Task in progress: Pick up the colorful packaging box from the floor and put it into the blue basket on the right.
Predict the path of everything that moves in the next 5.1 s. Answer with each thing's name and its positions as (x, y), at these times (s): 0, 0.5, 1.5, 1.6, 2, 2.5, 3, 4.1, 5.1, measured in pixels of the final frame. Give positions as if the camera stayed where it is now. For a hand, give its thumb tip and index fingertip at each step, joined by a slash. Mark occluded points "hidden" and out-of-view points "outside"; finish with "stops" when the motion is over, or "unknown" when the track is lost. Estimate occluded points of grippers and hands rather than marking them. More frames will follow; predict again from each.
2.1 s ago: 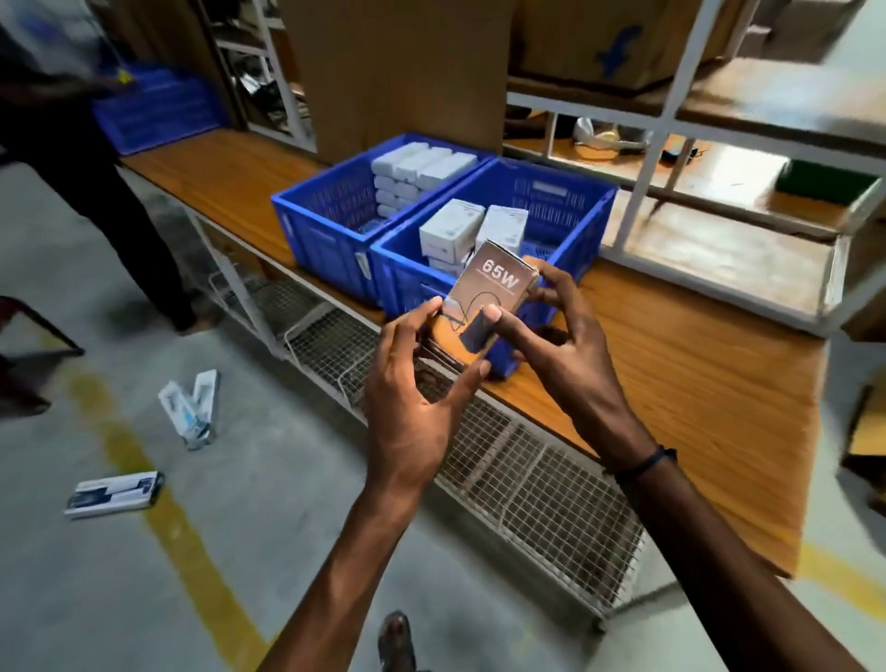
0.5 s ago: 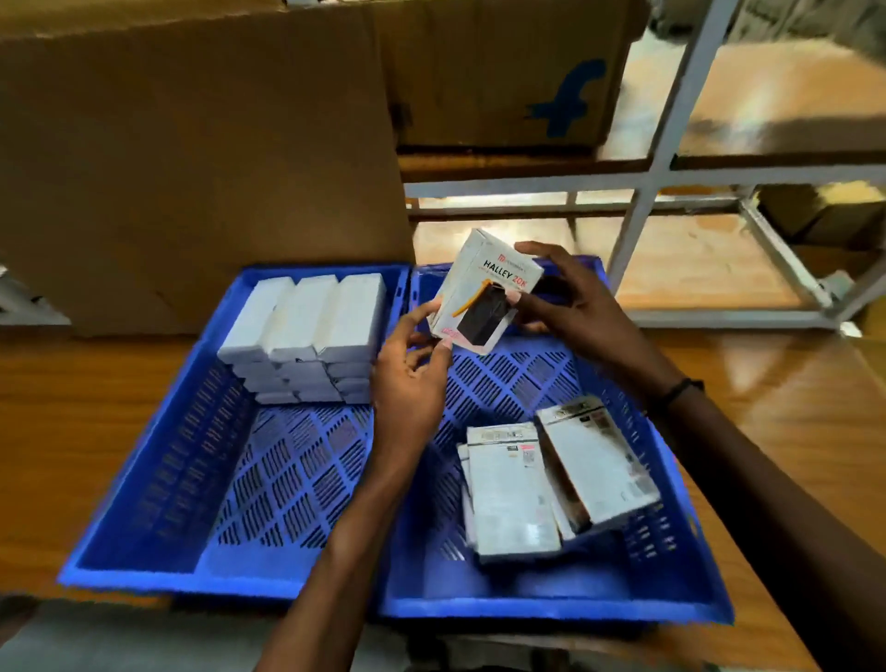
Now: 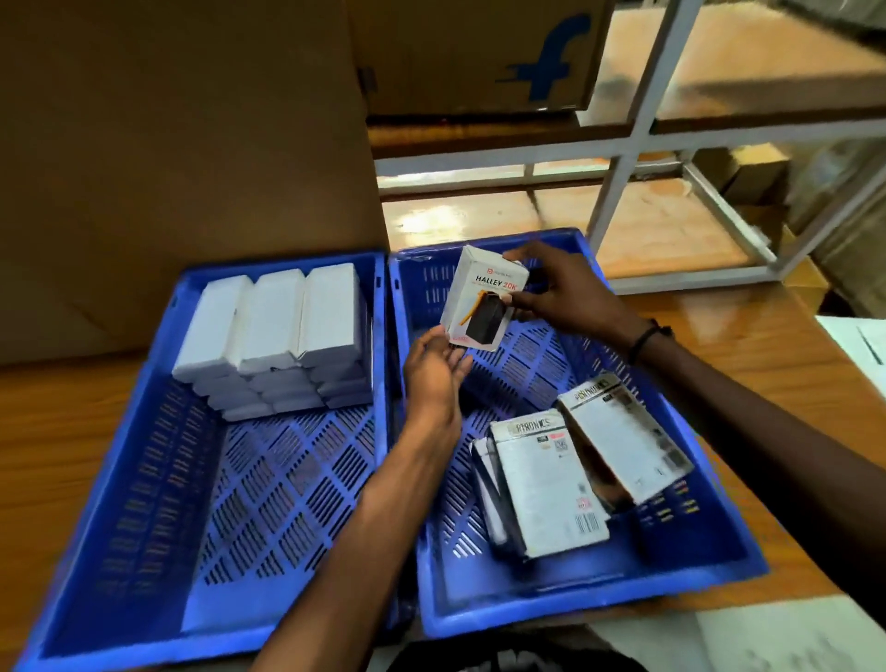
white and brown Halley 20K power bank box: (483, 298) (461, 317) (431, 308) (433, 308) stops
white Portronics power bank box: (548, 482) (548, 482) (548, 482) (548, 482) (548, 482) (538, 477) (534, 444) (490, 292) (485, 266)
white Portronics power bank box: (624, 438) (624, 438) (624, 438) (624, 438) (624, 438) (613, 437) (595, 406) (550, 289) (557, 252)
left hand: (447, 339)/(451, 331) (444, 360)/(449, 368) (429, 333)/(437, 332) (437, 328)/(443, 330) (475, 344)/(485, 350) (546, 446)/(524, 420) (528, 430)/(511, 388) (483, 303)/(445, 258) (493, 287)/(442, 244)
right hand: (509, 298)/(509, 262) (480, 316)/(482, 287) (450, 319)/(445, 270) (453, 309)/(456, 265) (535, 294)/(534, 286) (593, 421)/(571, 369) (584, 423)/(575, 350) (565, 287)/(574, 243) (575, 279)/(580, 220)

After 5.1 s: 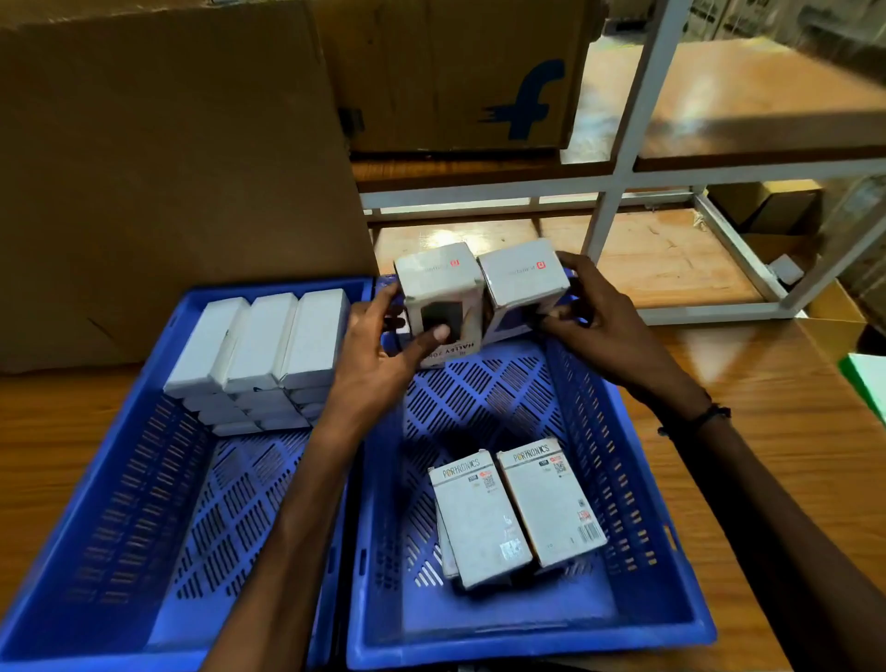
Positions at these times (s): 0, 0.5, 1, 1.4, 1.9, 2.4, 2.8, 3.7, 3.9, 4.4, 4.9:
white Portronics power bank box: (442, 302) (454, 312) (471, 328) (487, 346) (523, 353) (546, 338) (551, 341) (537, 308) (535, 301) (527, 302) (503, 316)
white Portronics power bank box: (523, 288) (516, 271) (504, 256) (482, 268) (472, 292) (475, 310) (479, 319) (468, 309) (471, 304) (475, 303) (458, 316)
left hand: (448, 324)/(408, 278) (453, 315)/(411, 279) (473, 329)/(427, 318) (478, 314)/(412, 268) (471, 312)/(443, 270) (482, 317)/(436, 237) (488, 322)/(443, 257) (457, 307)/(432, 263) (466, 307)/(436, 266) (464, 314)/(456, 276) (443, 329)/(439, 302)
right hand: (536, 318)/(543, 258) (525, 290)/(534, 259) (512, 309)/(542, 245) (505, 323)/(527, 233) (508, 321)/(524, 272) (510, 295)/(518, 270) (538, 307)/(529, 284) (546, 288)/(543, 246) (546, 285)/(549, 236) (543, 302)/(542, 266) (520, 322)/(525, 299)

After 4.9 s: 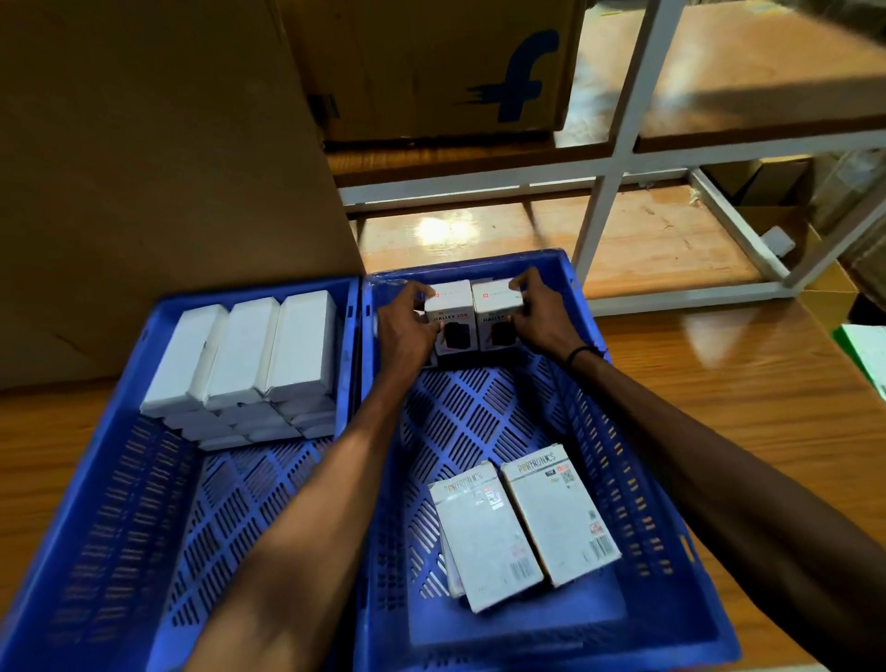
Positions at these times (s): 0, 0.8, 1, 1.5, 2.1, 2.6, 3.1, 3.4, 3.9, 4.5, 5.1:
white Portronics power bank box: (451, 317) (453, 330) stops
white Portronics power bank box: (485, 536) (485, 536) (485, 536) (485, 536) (470, 473) (454, 384) (452, 353) (452, 357) (436, 354) (426, 354) (451, 326)
white Portronics power bank box: (559, 514) (559, 514) (559, 514) (559, 514) (536, 449) (517, 360) (511, 329) (513, 339) (509, 352) (483, 346) (506, 311)
left hand: (436, 329)/(430, 300) (425, 345)/(432, 313) (433, 342)/(433, 305) (452, 467)/(444, 451) (443, 451)/(440, 420) (435, 367)/(397, 326) (437, 322)/(410, 310) (438, 328)/(415, 307) (423, 332)/(387, 322) (448, 323)/(420, 299) (434, 318)/(415, 307)
right hand: (517, 318)/(521, 293) (513, 333)/(515, 295) (521, 336)/(523, 289) (525, 457)/(535, 423) (524, 425)/(533, 391) (517, 361)/(527, 317) (480, 363)/(522, 285) (485, 362)/(525, 268) (501, 371)/(520, 304) (498, 344)/(503, 297) (490, 337)/(507, 287)

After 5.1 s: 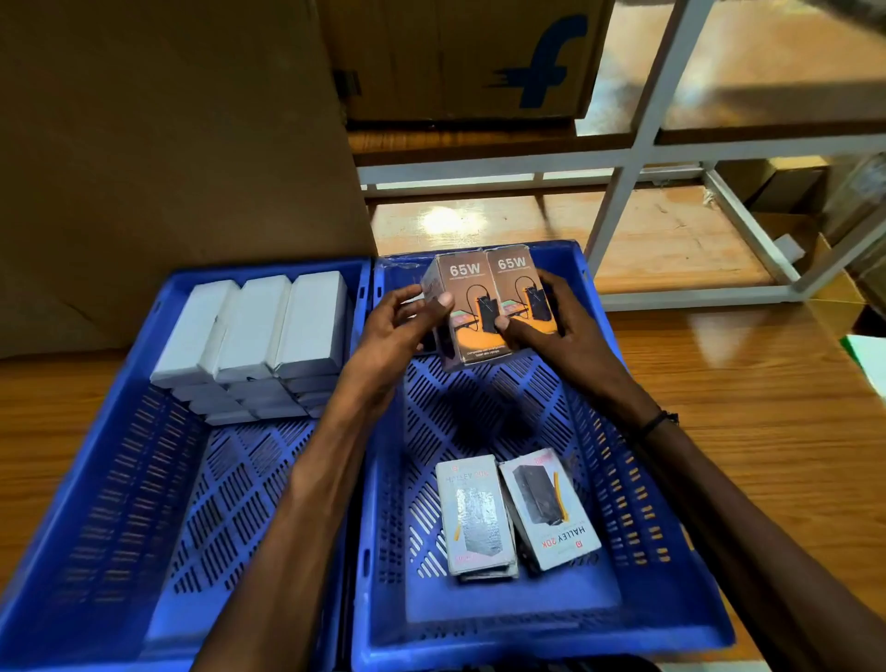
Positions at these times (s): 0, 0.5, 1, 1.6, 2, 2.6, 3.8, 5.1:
white Portronics power bank box: (465, 308) (434, 309) (430, 320) (441, 358) (441, 358) (425, 357) (419, 350) (419, 350)
white Portronics power bank box: (522, 294) (509, 290) (498, 318) (497, 357) (496, 359) (474, 357) (466, 348) (466, 348)
white Portronics power bank box: (473, 514) (473, 514) (473, 514) (473, 514) (473, 514) (473, 514) (473, 514) (471, 383)
white Portronics power bank box: (550, 509) (550, 509) (550, 509) (550, 509) (550, 509) (550, 509) (550, 509) (528, 379)
left hand: (449, 299)/(429, 289) (437, 298)/(385, 254) (460, 316)/(392, 269) (462, 361)/(432, 323) (447, 372)/(411, 343) (445, 385)/(397, 353) (454, 421)/(456, 412) (466, 393)/(442, 371)
right hand: (504, 320)/(523, 272) (524, 310)/(528, 273) (523, 341)/(538, 256) (509, 366)/(522, 310) (506, 371)/(518, 321) (489, 370)/(493, 327) (505, 422)/(511, 390) (531, 387)/(548, 336)

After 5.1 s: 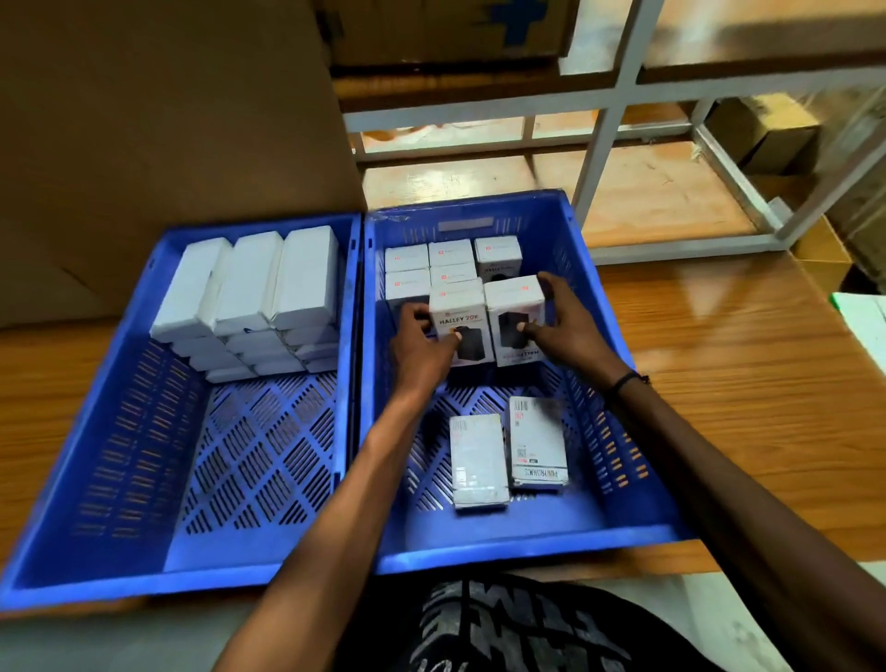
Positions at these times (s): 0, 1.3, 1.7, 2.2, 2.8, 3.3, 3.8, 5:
white Portronics power bank box: (461, 323) (413, 322) stops
white Portronics power bank box: (516, 320) (479, 326) (482, 308) (483, 332) (488, 328) (465, 325) (460, 319) (462, 327)
white Portronics power bank box: (478, 460) (478, 460) (478, 460) (478, 460) (478, 460) (478, 460) (478, 460) (496, 455)
left hand: (457, 336)/(433, 316) (437, 348)/(446, 350) (462, 351)/(466, 344) (458, 338)/(445, 318) (461, 345)/(450, 322) (436, 355)/(466, 357) (427, 351)/(455, 347) (460, 404)/(467, 417)
right hand: (519, 327)/(535, 279) (483, 328)/(502, 285) (497, 322)/(509, 292) (493, 365)/(502, 310) (497, 342)/(495, 289) (474, 348)/(476, 304) (473, 343)/(488, 290) (482, 388)/(488, 361)

